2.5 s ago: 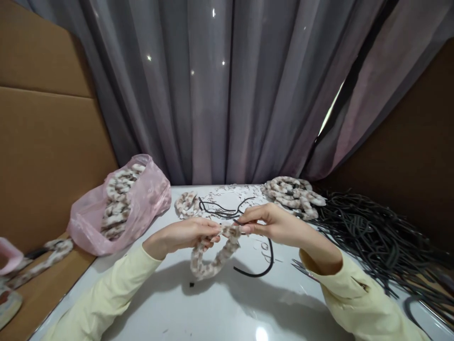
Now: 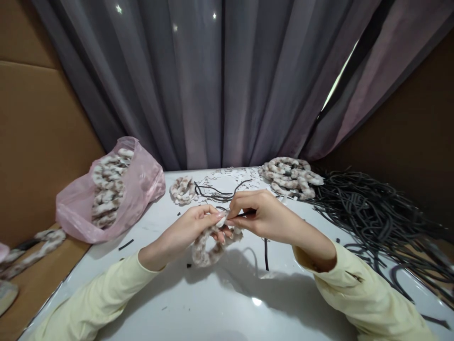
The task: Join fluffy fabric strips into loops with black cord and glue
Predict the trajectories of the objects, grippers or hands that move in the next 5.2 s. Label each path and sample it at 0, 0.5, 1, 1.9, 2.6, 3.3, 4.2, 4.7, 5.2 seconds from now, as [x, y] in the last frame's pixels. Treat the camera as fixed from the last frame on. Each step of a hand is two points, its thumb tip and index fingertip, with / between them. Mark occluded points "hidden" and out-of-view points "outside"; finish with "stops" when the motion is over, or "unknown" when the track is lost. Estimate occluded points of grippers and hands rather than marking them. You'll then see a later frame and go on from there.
white and brown fluffy fabric strip: [208, 254] [207, 251] [206, 250] [218, 226] [226, 235] [208, 245] [218, 206] [234, 230] [222, 238]
black cord: [265, 244] [261, 243] [265, 243] [233, 218] [252, 234] [231, 238] [252, 247] [240, 231] [245, 219]
left hand: [227, 212]/[224, 224] [224, 208]/[223, 223] [233, 221]/[220, 219] [224, 230]/[218, 234] [221, 237]/[230, 234] [218, 206]/[213, 209] [215, 215]/[217, 215] [211, 232]/[232, 230] [223, 214]/[224, 212]
right hand: [230, 219]/[231, 224] [227, 216]/[229, 222] [229, 215]/[230, 220] [243, 208]/[233, 219] [226, 222]/[222, 224] [228, 214]/[220, 211] [230, 213]/[230, 202] [238, 216]/[231, 206] [234, 193]/[231, 191]

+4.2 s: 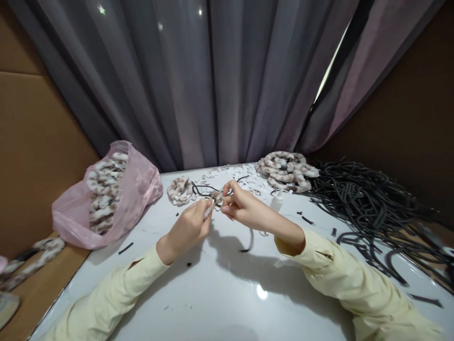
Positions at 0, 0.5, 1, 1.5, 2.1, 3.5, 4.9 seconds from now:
white and brown fluffy fabric strip: [214, 204] [230, 227] [219, 235] [208, 231] [208, 200] [225, 231] [216, 216]
black cord: [248, 242] [235, 227] [240, 215] [215, 208] [212, 217] [255, 229] [221, 207]
left hand: [211, 213]/[214, 213] [208, 230]/[227, 227] [219, 211]/[220, 210] [213, 206]/[208, 206] [211, 202]/[208, 199] [217, 230]/[228, 220] [213, 213]/[217, 209]
right hand: [226, 210]/[225, 199] [234, 213]/[225, 203] [229, 190]/[226, 189] [218, 211]/[219, 206] [212, 202]/[221, 197] [222, 214]/[234, 223] [241, 211]/[231, 219]

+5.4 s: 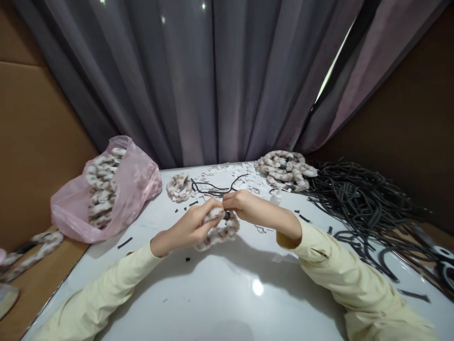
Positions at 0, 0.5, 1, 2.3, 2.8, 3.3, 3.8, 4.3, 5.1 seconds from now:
white and brown fluffy fabric strip: [219, 233] [220, 227] [205, 222] [211, 226] [216, 236] [224, 228] [225, 237] [225, 245] [210, 232]
black cord: [227, 214] [224, 204] [211, 200] [218, 207] [229, 213] [223, 206] [224, 206] [224, 214] [212, 196]
left hand: [220, 218]/[224, 213] [218, 206]/[219, 202] [210, 194]/[206, 200] [210, 207]/[213, 211] [213, 214]/[221, 215] [204, 220]/[220, 218] [224, 210]/[219, 205] [218, 211]/[222, 215] [212, 192]/[210, 197]
right hand: [234, 208]/[226, 221] [236, 199]/[214, 192] [211, 213]/[202, 208] [228, 205]/[221, 209] [221, 208]/[226, 210] [218, 206]/[226, 206] [221, 198]/[226, 205] [218, 205]/[225, 209] [225, 206]/[212, 205]

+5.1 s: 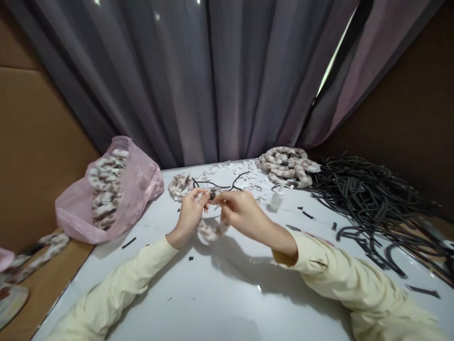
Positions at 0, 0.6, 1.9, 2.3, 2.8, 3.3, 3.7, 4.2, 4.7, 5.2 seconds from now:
white and brown fluffy fabric strip: [211, 231] [204, 213] [215, 227] [216, 227] [202, 216] [204, 215] [205, 216] [212, 211] [211, 218] [220, 234]
black cord: [212, 195] [208, 195] [222, 209] [221, 203] [208, 188] [209, 192] [210, 192] [215, 195] [212, 195] [220, 205]
left hand: [212, 191]/[210, 196] [207, 189]/[205, 195] [221, 204]/[218, 206] [220, 198]/[213, 200] [207, 188]/[202, 190] [209, 192]/[205, 191] [209, 188]/[204, 192] [206, 202]/[213, 201] [201, 201]/[211, 197] [217, 202]/[216, 204]
right hand: [226, 204]/[213, 204] [205, 208]/[202, 198] [226, 202]/[221, 210] [229, 189]/[217, 184] [209, 214]/[197, 201] [212, 211]/[200, 199] [210, 202]/[203, 203] [210, 204]/[209, 206] [220, 203]/[214, 200] [225, 196]/[219, 201]

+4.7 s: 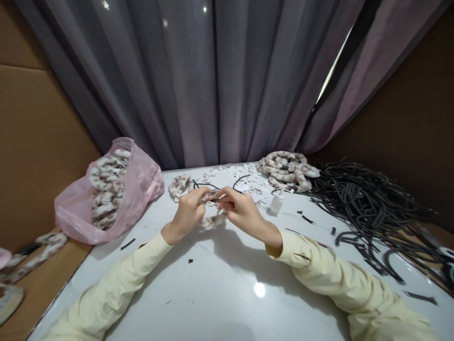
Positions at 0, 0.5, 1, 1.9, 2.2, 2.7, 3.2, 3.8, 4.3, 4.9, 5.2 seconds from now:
white and brown fluffy fabric strip: [213, 220] [222, 236] [229, 230] [231, 248] [229, 246] [229, 245] [227, 247] [221, 255] [222, 253] [226, 254] [226, 256]
black cord: [215, 197] [222, 208] [228, 219] [241, 241] [238, 242] [238, 239] [237, 247] [236, 241] [233, 242] [233, 247] [231, 247]
left hand: [204, 203]/[214, 199] [220, 204]/[219, 207] [217, 223]/[226, 230] [233, 245]/[230, 259] [233, 248]/[223, 259] [230, 249]/[231, 253] [232, 258]/[233, 262] [236, 242]/[235, 269] [234, 244]/[223, 263] [235, 250]/[231, 272] [234, 256]/[223, 271]
right hand: [222, 205]/[217, 202] [227, 199]/[222, 203] [222, 211]/[225, 213] [244, 246]/[234, 239] [243, 245]/[234, 245] [244, 241]/[242, 245] [240, 245]/[238, 240] [243, 247]/[235, 237] [242, 248]/[235, 253] [243, 251]/[242, 254] [239, 251]/[238, 254]

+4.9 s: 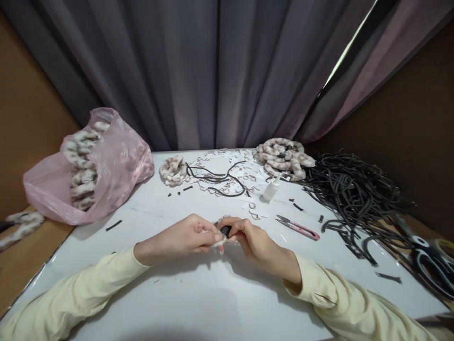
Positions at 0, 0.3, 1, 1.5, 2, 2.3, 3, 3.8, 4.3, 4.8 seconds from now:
white and brown fluffy fabric strip: [217, 239] [216, 240] [191, 225] [194, 231] [196, 236] [196, 236] [198, 233] [202, 232] [200, 233] [197, 226]
black cord: [225, 231] [223, 231] [209, 211] [209, 210] [210, 215] [210, 216] [209, 215] [213, 214] [214, 216] [207, 207]
left hand: [226, 235]/[221, 255] [225, 240]/[213, 255] [208, 205]/[211, 218] [218, 213]/[216, 224] [212, 202]/[214, 225] [212, 203]/[209, 228] [217, 210]/[217, 226] [218, 209]/[214, 221] [213, 209]/[213, 216] [208, 201]/[208, 206]
right hand: [235, 235]/[233, 239] [230, 235]/[229, 239] [214, 214]/[200, 208] [214, 217]/[206, 210] [212, 220]/[207, 213] [213, 222]/[207, 214] [216, 218]/[206, 213] [222, 224]/[220, 229] [220, 216]/[223, 225] [264, 193]/[270, 193]

